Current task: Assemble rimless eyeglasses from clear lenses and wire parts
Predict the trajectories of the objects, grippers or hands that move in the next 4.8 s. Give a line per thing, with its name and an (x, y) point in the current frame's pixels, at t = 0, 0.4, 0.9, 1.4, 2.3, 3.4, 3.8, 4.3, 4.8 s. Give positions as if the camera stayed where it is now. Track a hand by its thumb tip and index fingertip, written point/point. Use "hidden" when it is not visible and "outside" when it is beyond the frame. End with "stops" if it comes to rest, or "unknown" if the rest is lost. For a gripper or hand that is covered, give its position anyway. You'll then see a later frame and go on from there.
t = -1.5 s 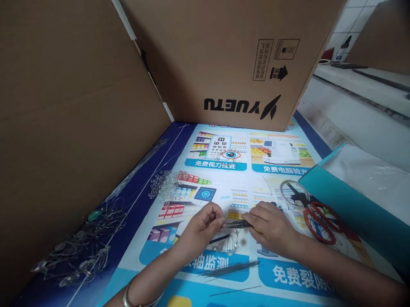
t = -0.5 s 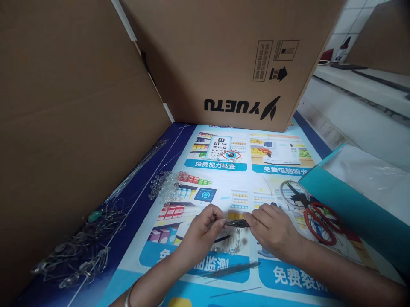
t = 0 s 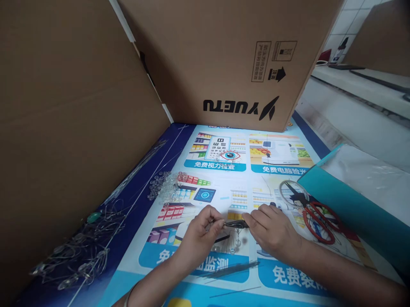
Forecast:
yellow-handled pliers: (246, 224) (245, 224) (245, 226) (245, 226) (250, 224) (250, 231) (253, 200) (264, 198) (264, 198)
wire frame with clear beads: (229, 240) (229, 240) (229, 241) (229, 242) (230, 236) (230, 245) (228, 232) (230, 230) (226, 235)
left hand: (223, 221)/(222, 223) (223, 220)/(221, 223) (223, 220)/(221, 225) (223, 222)/(221, 226) (221, 223)/(223, 227) (222, 227)/(225, 232) (221, 211)/(221, 215) stops
right hand: (252, 225)/(244, 216) (251, 225)/(243, 216) (250, 226)/(243, 217) (251, 225)/(243, 217) (251, 228)/(245, 219) (249, 235)/(243, 234) (252, 205)/(250, 193) unknown

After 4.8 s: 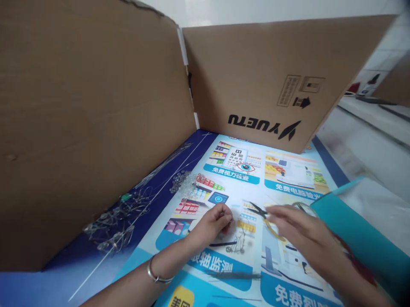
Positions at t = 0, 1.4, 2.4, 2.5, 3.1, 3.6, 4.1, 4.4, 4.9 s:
wire frame with clear beads: (236, 239) (245, 228) (248, 224) (248, 224) (247, 228) (249, 223) (249, 225) (248, 226) (248, 210)
left hand: (234, 213)/(232, 217) (254, 213)/(248, 217) (252, 210)/(247, 214) (251, 210)/(247, 213) (248, 215)/(251, 220) (251, 207)/(247, 212) (252, 210)/(248, 215) (251, 211)/(247, 215) (247, 197)/(245, 202)

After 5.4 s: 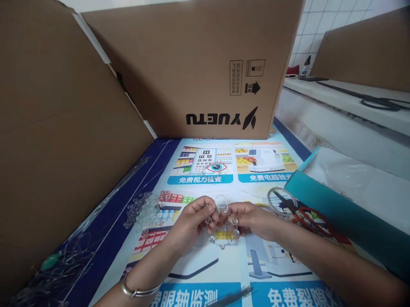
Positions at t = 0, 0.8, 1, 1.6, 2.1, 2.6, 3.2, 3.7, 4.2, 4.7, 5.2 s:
wire frame with clear beads: (222, 224) (217, 227) (218, 229) (225, 226) (227, 223) (223, 226) (220, 227) (222, 231) (221, 231) (224, 232) (224, 237)
left hand: (215, 205)/(214, 212) (213, 212)/(212, 212) (210, 207)/(211, 202) (224, 239)/(228, 214) (228, 237)/(228, 210) (218, 233)/(220, 207) (208, 247)/(211, 240) (213, 249)/(216, 242) (215, 249)/(215, 242) (218, 250)/(222, 243) (211, 235)/(225, 220)
right hand: (228, 219)/(223, 221) (237, 226)/(230, 217) (241, 227)/(234, 218) (247, 217)/(236, 211) (241, 218)/(233, 210) (238, 229)/(230, 219) (236, 231)/(234, 230) (235, 241)/(232, 234) (232, 245)/(234, 238) (237, 239)/(235, 234) (242, 237)/(235, 233)

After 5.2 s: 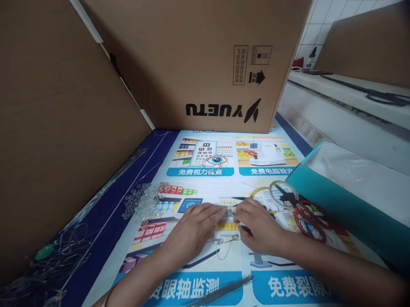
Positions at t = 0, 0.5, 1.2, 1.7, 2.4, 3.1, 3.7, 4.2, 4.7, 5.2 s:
left hand: (212, 226)/(227, 212) (218, 231)/(230, 224) (217, 234)/(228, 230) (220, 211)/(224, 212) (218, 211)/(221, 211) (221, 209)/(223, 211) (219, 208)/(220, 210) (218, 208)/(220, 210) (208, 215)/(213, 215) (210, 226)/(216, 225)
right hand: (243, 228)/(237, 224) (243, 230)/(243, 227) (239, 234)/(231, 224) (238, 236)/(230, 226) (238, 236)/(229, 225) (245, 216)/(234, 211) (246, 219)/(235, 218) (243, 224)/(237, 226) (241, 222)/(229, 212) (241, 223)/(228, 214)

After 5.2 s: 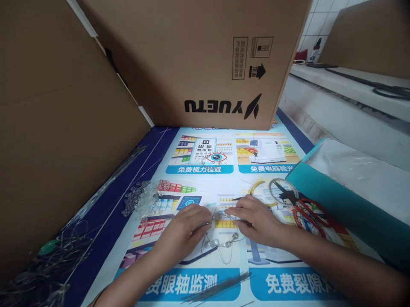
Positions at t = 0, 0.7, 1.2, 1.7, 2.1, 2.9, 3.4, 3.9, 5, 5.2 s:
left hand: (208, 224)/(214, 223) (207, 228)/(213, 224) (207, 229)/(212, 222) (204, 243)/(212, 240) (206, 251)/(215, 253) (208, 248)/(219, 241) (209, 248)/(217, 247) (208, 248)/(213, 250) (217, 216)/(225, 209) (224, 215)/(228, 212)
right hand: (239, 221)/(226, 212) (243, 224)/(230, 215) (244, 227)/(230, 216) (242, 229)/(231, 227) (239, 243)/(231, 241) (239, 234)/(233, 234) (238, 233)/(232, 233) (239, 233)/(233, 234) (241, 219)/(234, 212) (239, 224)/(236, 216)

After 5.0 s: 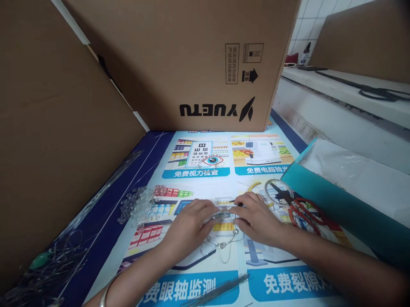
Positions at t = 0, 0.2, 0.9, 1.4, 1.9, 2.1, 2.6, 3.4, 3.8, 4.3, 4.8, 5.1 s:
wire frame with clear beads: (222, 230) (223, 232) (223, 235) (224, 237) (225, 236) (225, 236) (227, 241) stops
left hand: (214, 220)/(222, 211) (221, 218)/(225, 215) (216, 219)/(227, 218) (218, 220)/(222, 220) (223, 222)/(223, 221) (223, 222)/(221, 217) (225, 226)/(226, 220) (225, 223)/(223, 223) (226, 225)/(222, 222) (227, 226)/(224, 223) (227, 225)/(225, 223) (225, 223)/(223, 220)
right hand: (238, 221)/(231, 214) (236, 226)/(233, 218) (238, 225)/(229, 219) (235, 229)/(230, 219) (235, 226)/(233, 223) (234, 227)/(232, 223) (235, 224)/(232, 224) (233, 226)/(231, 224) (235, 226)/(231, 223) (234, 223)/(233, 225) (234, 223)/(233, 225) (245, 215)/(237, 207)

